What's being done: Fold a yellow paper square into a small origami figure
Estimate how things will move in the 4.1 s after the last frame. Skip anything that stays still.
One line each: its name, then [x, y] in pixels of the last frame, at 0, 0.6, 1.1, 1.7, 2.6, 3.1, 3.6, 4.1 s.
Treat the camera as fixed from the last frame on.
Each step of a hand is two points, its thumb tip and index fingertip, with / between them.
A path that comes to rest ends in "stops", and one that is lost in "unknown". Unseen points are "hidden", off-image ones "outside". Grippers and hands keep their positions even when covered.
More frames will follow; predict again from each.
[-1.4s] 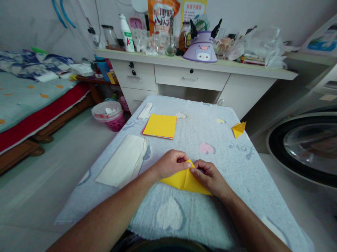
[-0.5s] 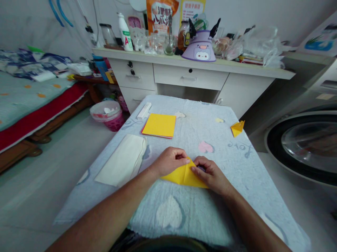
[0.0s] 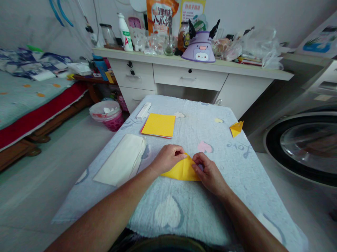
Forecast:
yellow origami paper sheet: [183, 170] [182, 168] [180, 168] [180, 168] [182, 161] stops
left hand: [186, 157]/[185, 160] [183, 153]/[181, 157] [183, 154]/[181, 157] [181, 154]/[180, 151] [183, 179]/[186, 167] [183, 182]/[185, 170] [182, 183]/[187, 170] [180, 185]/[184, 171]
right hand: [194, 165]/[193, 163] [193, 165]/[185, 162] [188, 168]/[183, 161] stops

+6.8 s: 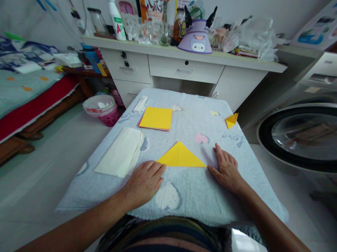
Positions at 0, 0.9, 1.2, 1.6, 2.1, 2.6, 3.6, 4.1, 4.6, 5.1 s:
yellow origami paper sheet: [180, 156] [181, 156] [183, 146] [183, 141] [184, 141] [184, 146] [184, 140] [185, 139] [184, 140] [185, 145]
left hand: [160, 178]/[166, 169] [168, 162]/[170, 153] [170, 150]/[172, 152] [178, 151]/[177, 155] [167, 152]/[176, 143] [167, 150]/[176, 149] [170, 149]/[171, 151] [172, 145]/[171, 146] [174, 143]/[166, 134] [176, 145]/[174, 138]
right hand: [211, 164]/[216, 144] [191, 156]/[190, 154] [198, 151]/[196, 140] [198, 152]/[190, 147] [199, 153]/[192, 146] [199, 154]/[194, 147] [200, 145]/[198, 142] [201, 144]/[203, 145] [198, 145]/[202, 134] [198, 145]/[197, 145]

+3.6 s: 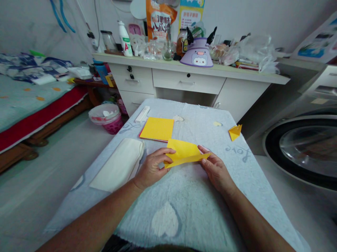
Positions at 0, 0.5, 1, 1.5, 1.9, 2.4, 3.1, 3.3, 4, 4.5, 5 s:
yellow origami paper sheet: [185, 153] [186, 152] [184, 154] [186, 160] [185, 162] stops
left hand: [170, 164]/[171, 165] [173, 159]/[171, 160] [174, 157]/[166, 146] [176, 159]/[174, 151] [175, 156]/[174, 157] [175, 156]/[172, 158] [174, 156]/[174, 154] stops
right hand: [202, 160]/[200, 156] [202, 159]/[205, 159] [200, 160]/[204, 147] [200, 159]/[198, 160] [199, 160]/[197, 160] [202, 158]/[201, 161] stops

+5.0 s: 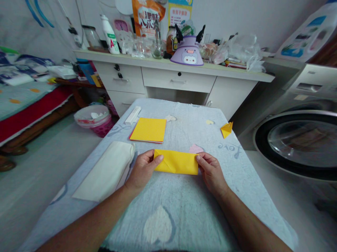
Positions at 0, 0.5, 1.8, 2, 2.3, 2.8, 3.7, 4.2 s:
left hand: [164, 158]/[165, 155] [164, 158]/[165, 155] [161, 155]/[159, 157] [160, 157]/[160, 159] [159, 158]/[160, 160] [158, 159]/[159, 160] [167, 169]/[171, 166] [175, 194]/[175, 168]
right hand: [197, 157]/[196, 161] [197, 157]/[196, 161] [192, 157]/[191, 161] [192, 158]/[191, 162] [191, 159]/[191, 162] [192, 159]/[191, 163] [189, 162]/[184, 161] [179, 167]/[184, 162]

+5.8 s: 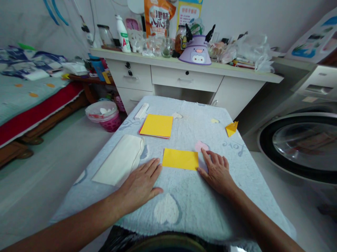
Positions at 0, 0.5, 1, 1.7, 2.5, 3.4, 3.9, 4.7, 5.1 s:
yellow origami paper sheet: [181, 159] [182, 159] [185, 161] [187, 159] [184, 154] [185, 146] [184, 147] [184, 153] [186, 155]
left hand: [160, 189]/[162, 168] [169, 166]/[171, 152] [177, 159]/[185, 151] [176, 156]/[180, 161] [176, 157]/[179, 158] [173, 155]/[173, 156] [173, 152]/[171, 153] [177, 151]/[176, 151] [178, 152]/[176, 151]
right hand: [198, 167]/[202, 150] [197, 153]/[196, 149] [196, 154]/[195, 156] [207, 146]/[206, 145] [198, 157]/[193, 152] [201, 156]/[198, 151] [200, 153]/[200, 156] [199, 154]/[199, 144] [197, 154]/[195, 152]

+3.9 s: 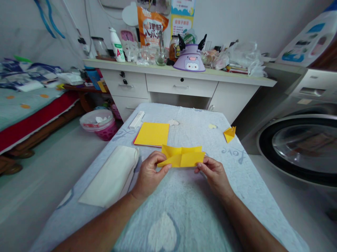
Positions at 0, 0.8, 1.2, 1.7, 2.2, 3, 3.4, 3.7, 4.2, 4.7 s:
yellow origami paper sheet: [181, 157] [181, 164] [183, 166] stops
left hand: [168, 164]/[166, 165] [173, 163]/[172, 162] [174, 165]/[172, 162] [174, 164]/[173, 164] [173, 163]/[172, 166] [173, 163]/[171, 165] [173, 164]/[171, 164] [173, 164]/[171, 166] [173, 165]/[172, 165] [172, 164]/[172, 163]
right hand: [198, 164]/[198, 167] [197, 165]/[196, 153] [195, 165]/[192, 163] [195, 164]/[192, 161] [200, 160]/[199, 165] stops

